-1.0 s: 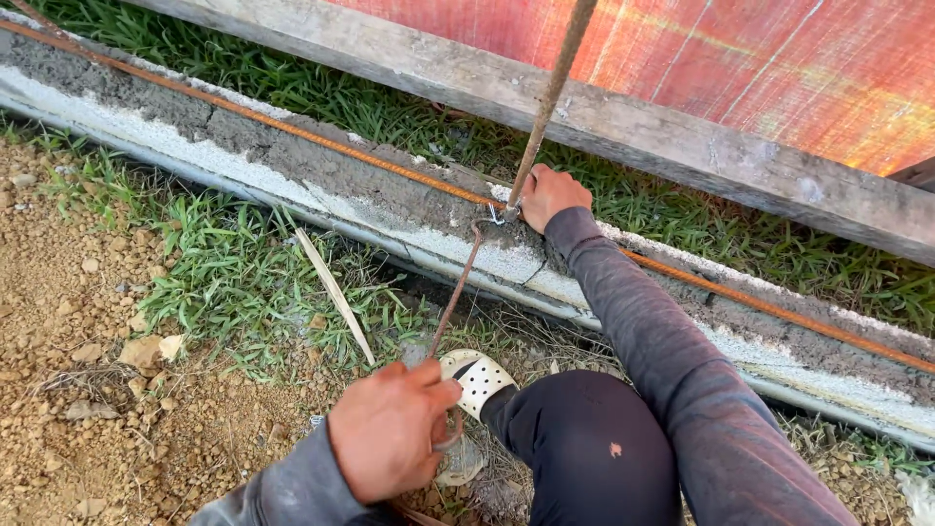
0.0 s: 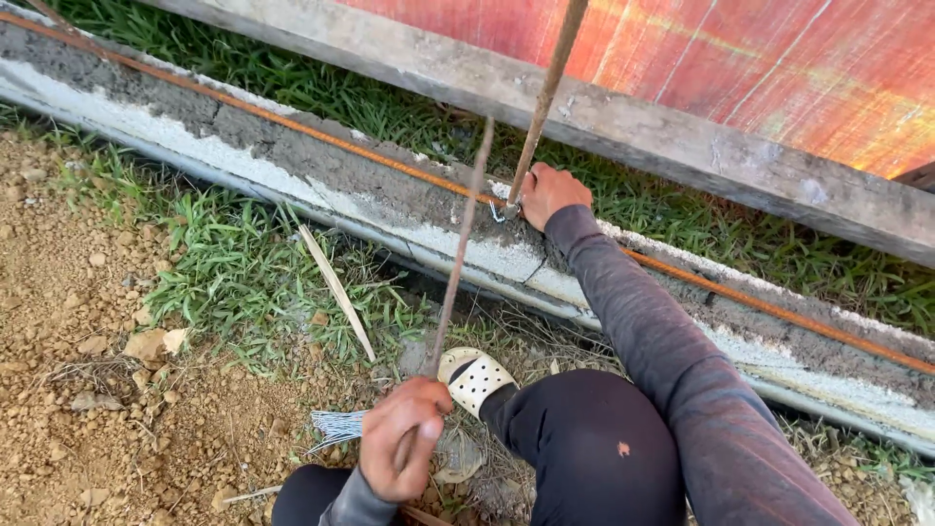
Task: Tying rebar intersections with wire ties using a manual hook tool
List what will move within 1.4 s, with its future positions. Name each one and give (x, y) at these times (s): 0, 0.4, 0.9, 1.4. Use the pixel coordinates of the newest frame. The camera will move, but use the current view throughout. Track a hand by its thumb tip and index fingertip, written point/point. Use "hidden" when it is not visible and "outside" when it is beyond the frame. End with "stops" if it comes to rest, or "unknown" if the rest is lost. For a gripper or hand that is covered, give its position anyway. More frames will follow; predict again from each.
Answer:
rusty metal rebar tying hook: (450, 297) (465, 304) (451, 307) (422, 348)
left hand: (437, 417)/(440, 427) (446, 400)/(452, 410) (436, 427)/(437, 434) (424, 449)/(431, 449)

